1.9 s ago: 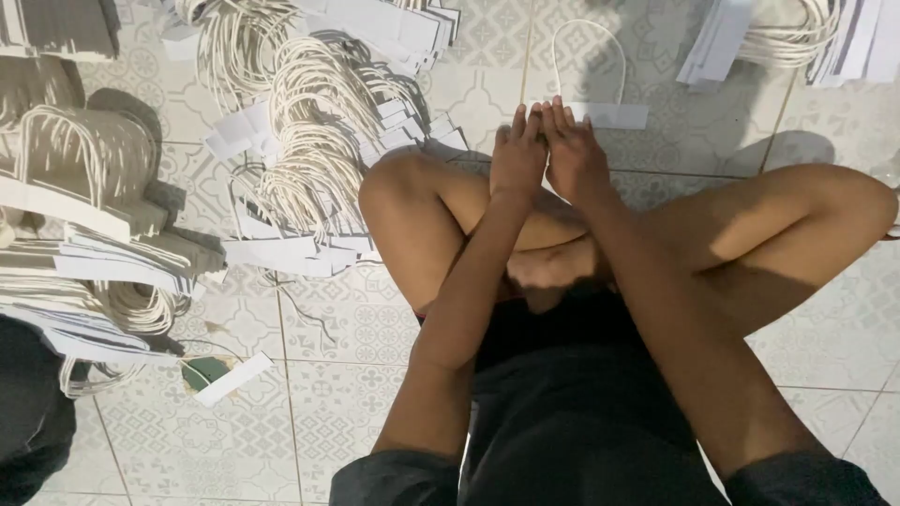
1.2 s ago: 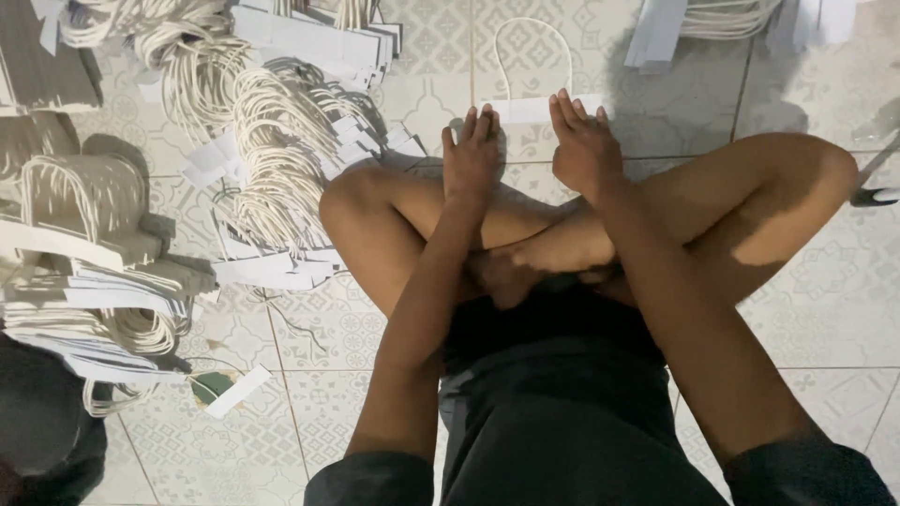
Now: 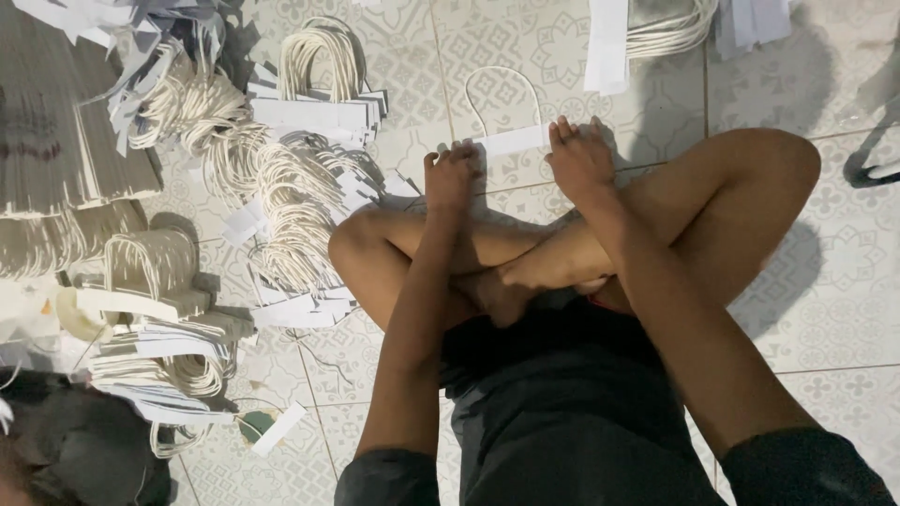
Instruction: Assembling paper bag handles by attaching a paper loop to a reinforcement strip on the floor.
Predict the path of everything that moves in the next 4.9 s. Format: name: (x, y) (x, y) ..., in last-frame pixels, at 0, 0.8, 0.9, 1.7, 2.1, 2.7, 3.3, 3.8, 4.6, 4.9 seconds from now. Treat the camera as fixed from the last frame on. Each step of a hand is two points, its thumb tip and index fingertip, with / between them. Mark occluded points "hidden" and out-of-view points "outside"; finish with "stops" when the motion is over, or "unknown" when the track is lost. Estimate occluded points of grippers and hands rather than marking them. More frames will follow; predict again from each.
white paper loop handle with strip: (512, 139) (511, 148) (513, 149) (508, 154) (585, 51) (633, 2) outside outside outside outside
left hand: (479, 172)/(475, 157) (476, 166)/(471, 149) (477, 169)/(471, 150) (463, 173)/(462, 144) (527, 19)/(549, 5) outside outside outside outside unknown
right hand: (546, 153)/(552, 124) (547, 149)/(551, 127) (546, 150)/(551, 128) (543, 156)/(548, 138) (585, 99)/(594, 68) (616, 64)/(636, 38) (622, 54)/(642, 26) (612, 58)/(636, 28) outside outside

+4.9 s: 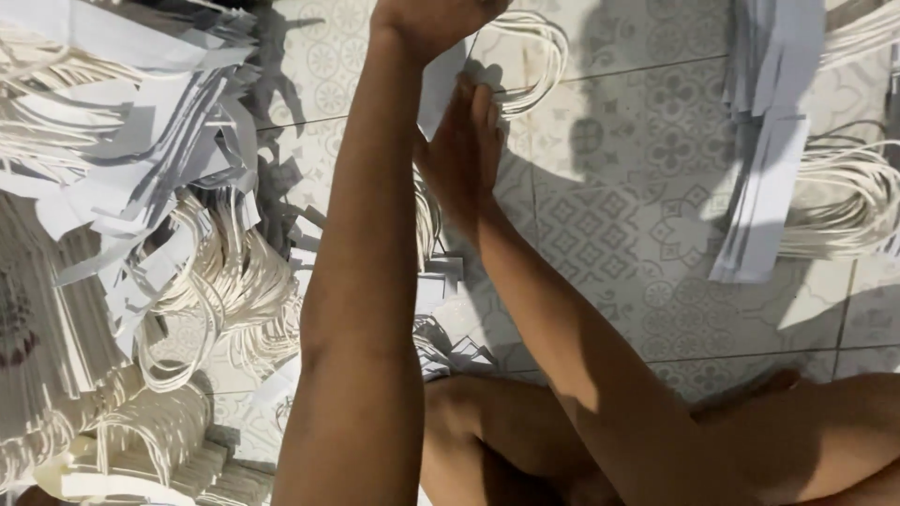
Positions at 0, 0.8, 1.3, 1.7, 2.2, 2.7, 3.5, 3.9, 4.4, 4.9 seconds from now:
white paper loop handle with strip: (442, 73) (450, 75) (454, 139) (527, 239) (544, 277) (543, 281) (547, 286) (549, 287) (560, 275) (565, 267)
right hand: (399, 118)/(459, 78) (423, 120)/(477, 73) (487, 216)/(476, 165) (579, 312)/(544, 291) (589, 359)/(563, 347) (588, 362)/(566, 350) (597, 370)/(572, 352) (599, 367)/(574, 348) (525, 353)/(511, 335) (521, 348)/(520, 338)

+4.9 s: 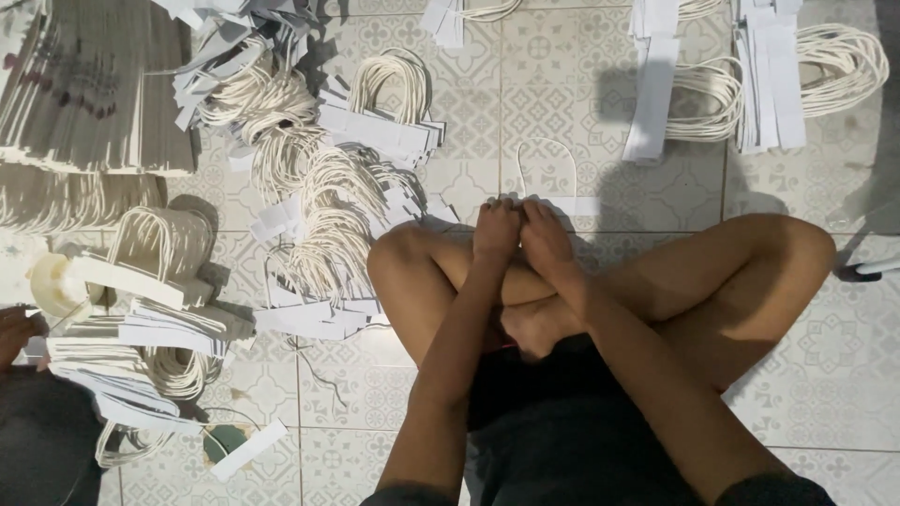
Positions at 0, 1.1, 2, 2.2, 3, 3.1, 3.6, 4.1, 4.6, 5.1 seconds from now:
white paper loop handle with strip: (553, 205) (533, 206) (540, 206) (541, 206) (561, 205) (562, 204) (547, 204) (537, 208) stops
right hand: (525, 230)/(525, 222) (554, 219)/(554, 208) (571, 218)/(574, 209) (570, 218)/(575, 208) (532, 221)/(525, 208) (532, 220)/(526, 209) (534, 211)/(540, 205) (557, 210)/(564, 205) (562, 211)/(570, 210) (564, 211)/(572, 207)

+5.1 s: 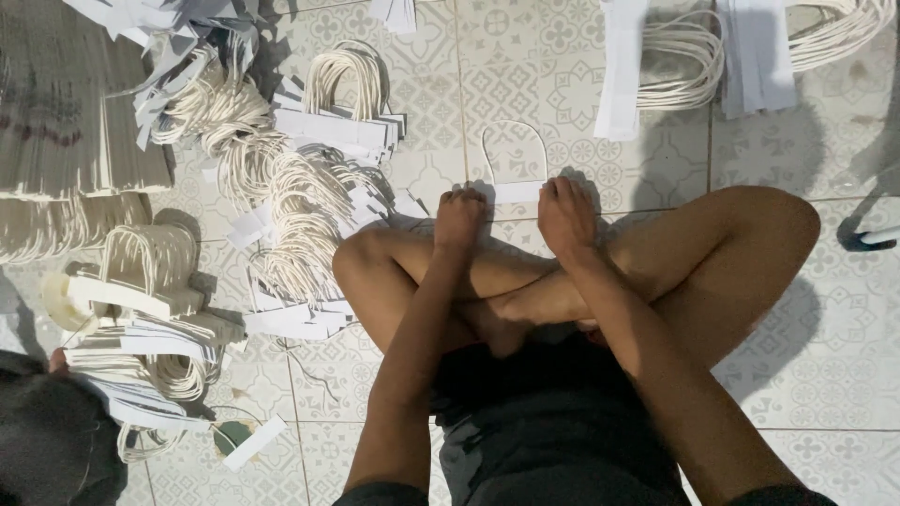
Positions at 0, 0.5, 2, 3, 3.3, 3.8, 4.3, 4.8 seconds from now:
left hand: (478, 210)/(481, 203) (485, 203)/(489, 196) (479, 206)/(481, 202) (480, 210)/(481, 205) (499, 208)/(501, 197) (524, 223)/(538, 193) (520, 233)/(536, 204) (528, 224)/(533, 195)
right hand: (542, 190)/(550, 184) (506, 207)/(495, 187) (536, 198)/(536, 183) (545, 201)/(547, 188) (545, 205)/(547, 195) (543, 206)/(546, 190) (537, 189)/(541, 168) (532, 136)/(533, 118)

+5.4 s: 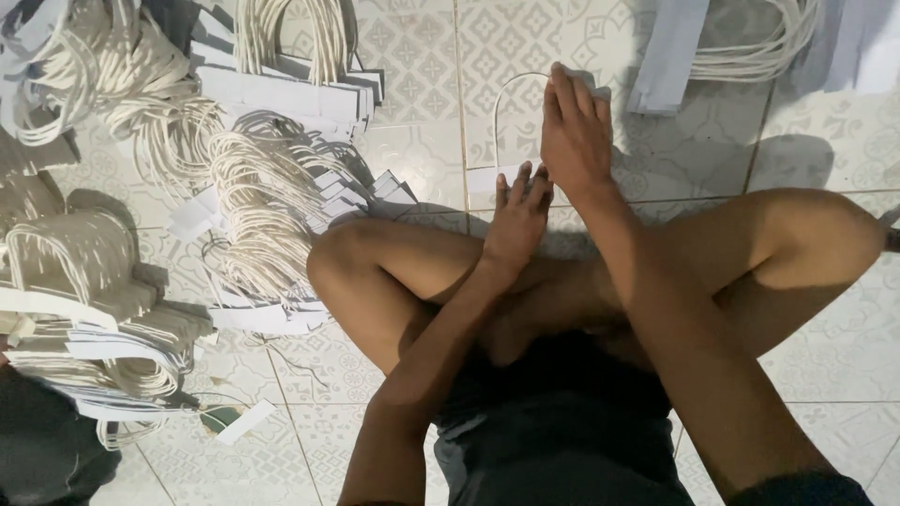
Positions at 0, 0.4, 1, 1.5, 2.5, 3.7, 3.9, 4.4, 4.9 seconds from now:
white paper loop handle with strip: (517, 174) (520, 185) (517, 184) (517, 186) (520, 183) (526, 193) (524, 195) stops
left hand: (536, 210)/(543, 176) (539, 213)/(545, 185) (524, 210)/(543, 185) (522, 213)/(543, 181) (543, 215)/(549, 180) (529, 220)/(545, 193) (533, 221)/(545, 193) stops
right hand: (552, 111)/(553, 82) (549, 145)/(561, 108) (546, 196)/(554, 160) (545, 193)/(556, 160) (555, 111)/(565, 81) (548, 206)/(558, 172) (549, 209)/(558, 174) (550, 198)/(561, 172) (550, 130)/(556, 108)

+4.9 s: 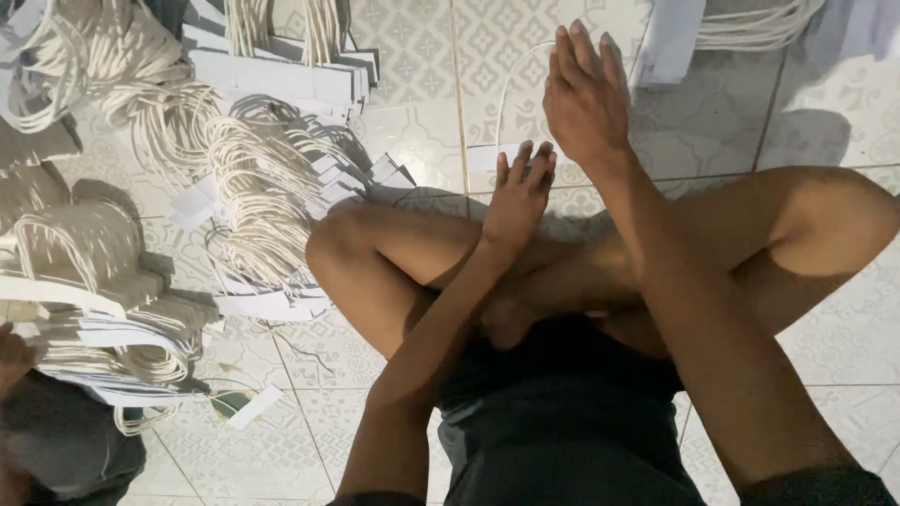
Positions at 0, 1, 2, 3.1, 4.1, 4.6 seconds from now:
white paper loop handle with strip: (522, 153) (525, 147) (532, 159) (535, 164) (508, 173) (507, 163)
left hand: (539, 189)/(550, 151) (542, 178)/(549, 145) (495, 182)/(490, 147) (487, 170)/(488, 153) (472, 156)/(473, 135) (463, 149)/(461, 140)
right hand: (551, 78)/(557, 53) (557, 135)/(561, 91) (576, 167)/(581, 138) (587, 170)/(585, 161) (535, 203)/(553, 187) (533, 194)/(549, 183)

